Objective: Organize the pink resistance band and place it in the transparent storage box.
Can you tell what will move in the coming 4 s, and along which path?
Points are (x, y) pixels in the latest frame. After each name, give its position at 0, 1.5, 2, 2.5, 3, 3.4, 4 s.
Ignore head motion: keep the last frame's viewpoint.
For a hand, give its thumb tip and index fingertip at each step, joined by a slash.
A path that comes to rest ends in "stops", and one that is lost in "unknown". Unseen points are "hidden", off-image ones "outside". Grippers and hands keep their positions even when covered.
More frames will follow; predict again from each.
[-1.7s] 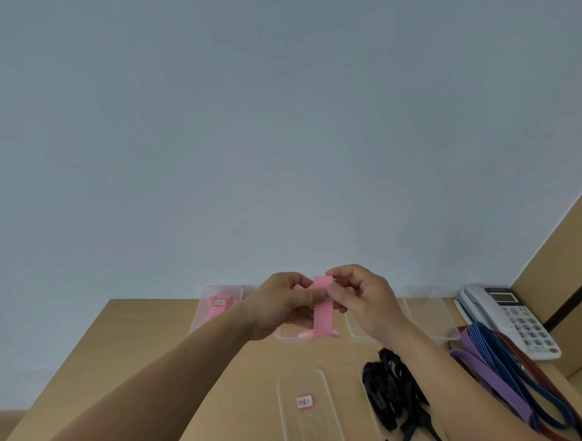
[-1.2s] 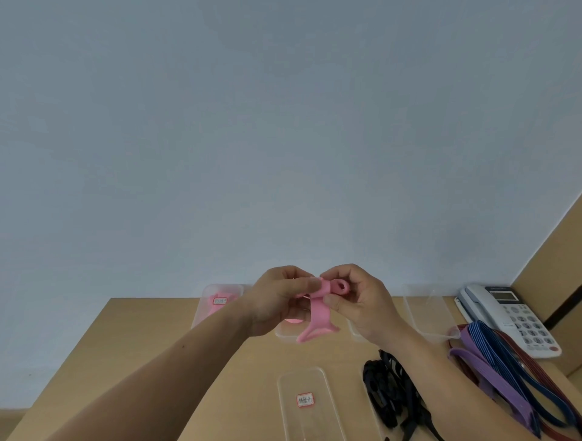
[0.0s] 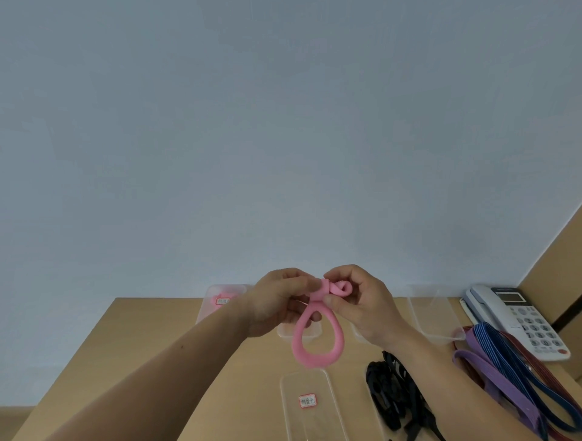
pink resistance band: (321, 307) (323, 301) (314, 300) (322, 296) (315, 289) (315, 288) (317, 293)
left hand: (320, 286)/(322, 291) (319, 294)/(319, 288) (318, 309)/(320, 290) (317, 300)/(316, 293) (305, 281)/(316, 287) (305, 281)/(313, 285) (312, 289)/(308, 287)
right hand: (324, 300)/(325, 280) (316, 310)/(323, 283) (325, 289)/(325, 286) (320, 304)/(330, 287) (335, 287)/(325, 276) (326, 286)/(328, 280) (306, 301)/(308, 278)

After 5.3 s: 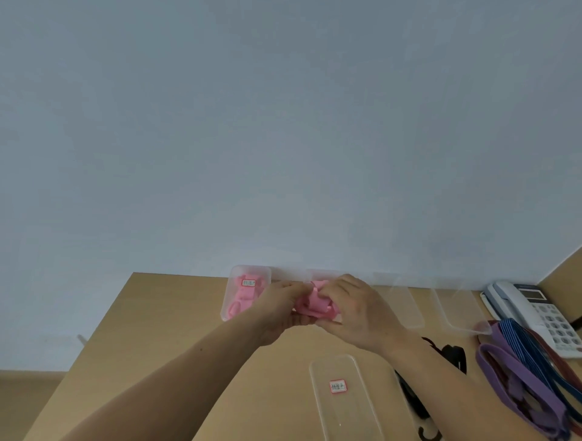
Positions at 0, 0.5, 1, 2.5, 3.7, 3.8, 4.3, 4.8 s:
pink resistance band: (317, 305) (337, 310) (320, 306) (325, 310) (328, 306) stops
clear plastic lid with label: (344, 400) (344, 400) (344, 400) (344, 400) (344, 400) (344, 400) (343, 401) (351, 375)
left hand: (312, 289)/(319, 299) (301, 313)/(295, 294) (319, 323)/(317, 281) (324, 318)/(324, 294) (314, 348)/(314, 323) (315, 369)/(314, 343) (313, 396)/(304, 376) (321, 369)/(324, 376)
right hand: (315, 321)/(323, 302) (339, 317)/(346, 307) (319, 306)/(324, 303) (334, 310)/(333, 304) (336, 342)/(337, 329) (340, 367)/(345, 354) (335, 419)/(368, 391) (368, 367)/(365, 356)

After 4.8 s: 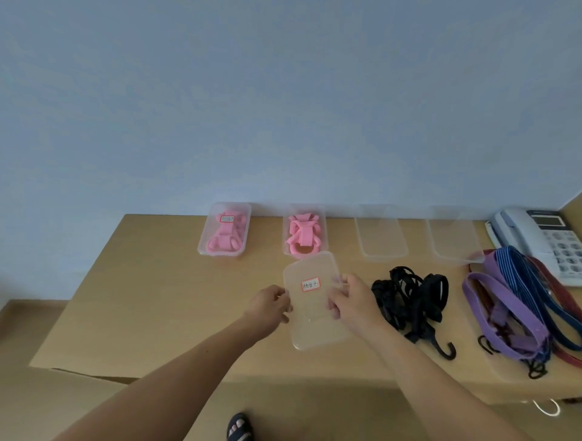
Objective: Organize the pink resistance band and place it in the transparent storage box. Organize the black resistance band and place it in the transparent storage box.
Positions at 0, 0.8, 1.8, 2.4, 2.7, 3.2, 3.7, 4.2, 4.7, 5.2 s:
clear plastic lid with label: (316, 300) (305, 233) (307, 233) (308, 233) (307, 233) (307, 231) (304, 229) (298, 228) (303, 234) (303, 234)
left hand: (284, 295)/(289, 301) (279, 221)/(277, 229) (311, 227)/(303, 208) (317, 232)/(306, 209) (317, 231)/(305, 207) (316, 227)/(304, 208) (313, 226)/(303, 212) (308, 229)/(299, 212) (329, 248)/(330, 228) (381, 320)/(379, 301)
right hand: (332, 293)/(330, 283) (320, 217)/(322, 221) (323, 218)/(329, 230) (323, 204)/(323, 215) (318, 224)/(325, 237) (326, 240)/(328, 249) (322, 249)/(322, 255) (316, 246)/(317, 254) (369, 247)/(366, 250) (425, 325)/(429, 320)

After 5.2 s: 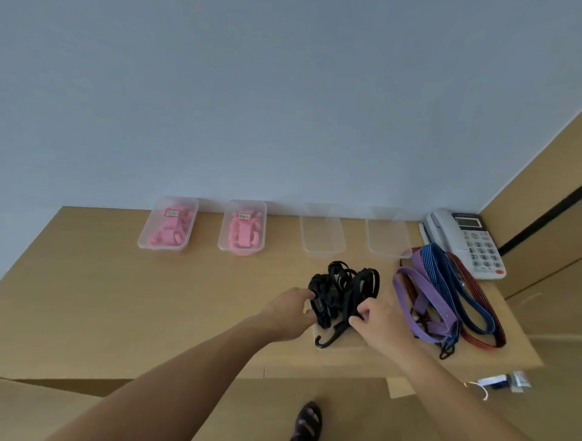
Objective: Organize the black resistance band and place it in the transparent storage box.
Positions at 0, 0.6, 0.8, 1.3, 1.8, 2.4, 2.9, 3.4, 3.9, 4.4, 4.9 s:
black resistance band with hooks: (355, 291) (359, 278) (369, 274) (378, 268) (393, 257) (394, 252) (379, 250) (358, 243) (375, 238) (375, 230) (379, 231)
black resistance band with hooks: (325, 300) (335, 287) (381, 292) (362, 333) stops
left hand: (310, 310)/(312, 293) (358, 312)/(348, 311) (374, 278)/(371, 282) (391, 219)/(396, 230) (405, 155)/(417, 150) (378, 142)/(372, 136) (324, 172)/(325, 165) (310, 157)/(305, 172) (335, 108)/(346, 149) (345, 180)/(345, 136) (306, 154)/(337, 157)
right hand: (352, 314)/(358, 310) (359, 292)/(369, 301) (379, 259)/(389, 271) (408, 227)/(401, 205) (425, 160)/(416, 164) (349, 162)/(343, 163) (343, 177)/(329, 172) (337, 136)/(337, 153) (349, 123)/(340, 131) (356, 117)/(378, 148) (353, 150)/(348, 154)

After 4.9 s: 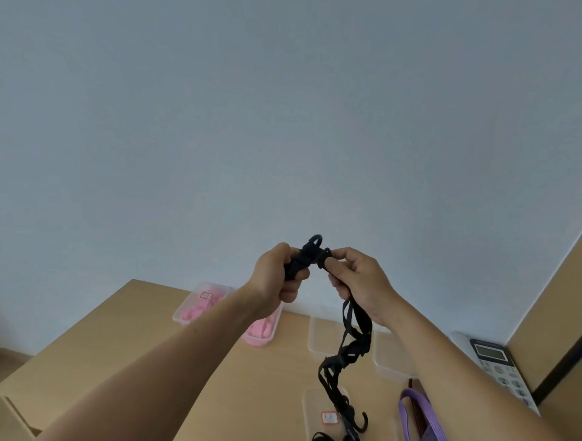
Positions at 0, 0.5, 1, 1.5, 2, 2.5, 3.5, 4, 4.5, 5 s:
black resistance band with hooks: (358, 332) (368, 326) (324, 329) (329, 323) (355, 332) (352, 322) (324, 290) (336, 282) (324, 268) (324, 273)
left hand: (290, 260)/(313, 265) (307, 290)/(309, 292) (301, 278)/(300, 282) (295, 269)/(308, 279) (313, 275)/(322, 278) (314, 275)/(318, 296) (309, 247)/(320, 253) (325, 263)/(330, 254) (308, 264)/(304, 248) (295, 265)/(310, 246)
right hand: (324, 261)/(322, 264) (330, 287)/(327, 280) (312, 268)/(306, 265) (318, 261)/(311, 277) (316, 282)/(320, 300) (324, 261)/(338, 295) (320, 262)/(322, 251) (333, 248)/(314, 254) (311, 252)/(312, 273) (316, 247)/(303, 266)

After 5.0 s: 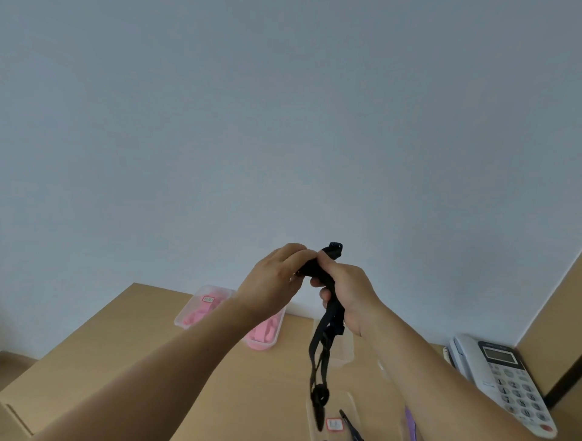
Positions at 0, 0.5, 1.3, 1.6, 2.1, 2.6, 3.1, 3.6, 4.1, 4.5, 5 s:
black resistance band with hooks: (327, 277) (325, 271) (325, 281) (328, 282) (323, 279) (321, 281) (324, 279) (322, 276) (329, 294) (325, 276) (328, 273)
left hand: (296, 269)/(313, 249) (306, 265)/(317, 266) (302, 294)/(310, 253) (311, 283)/(320, 285) (292, 281)/(303, 264) (304, 284)/(313, 277) (314, 288)/(302, 267) (313, 285)/(303, 264) (296, 285)/(322, 280) (316, 275)/(323, 281) (319, 283)/(320, 263)
right hand: (318, 251)/(305, 271) (317, 266)/(308, 270) (323, 262)/(311, 272) (328, 264)/(316, 278) (327, 270)/(309, 282) (325, 271)/(315, 280) (314, 298)/(328, 308) (329, 301)/(317, 298) (326, 265)/(315, 297) (330, 267)/(328, 288) (332, 276)/(316, 299)

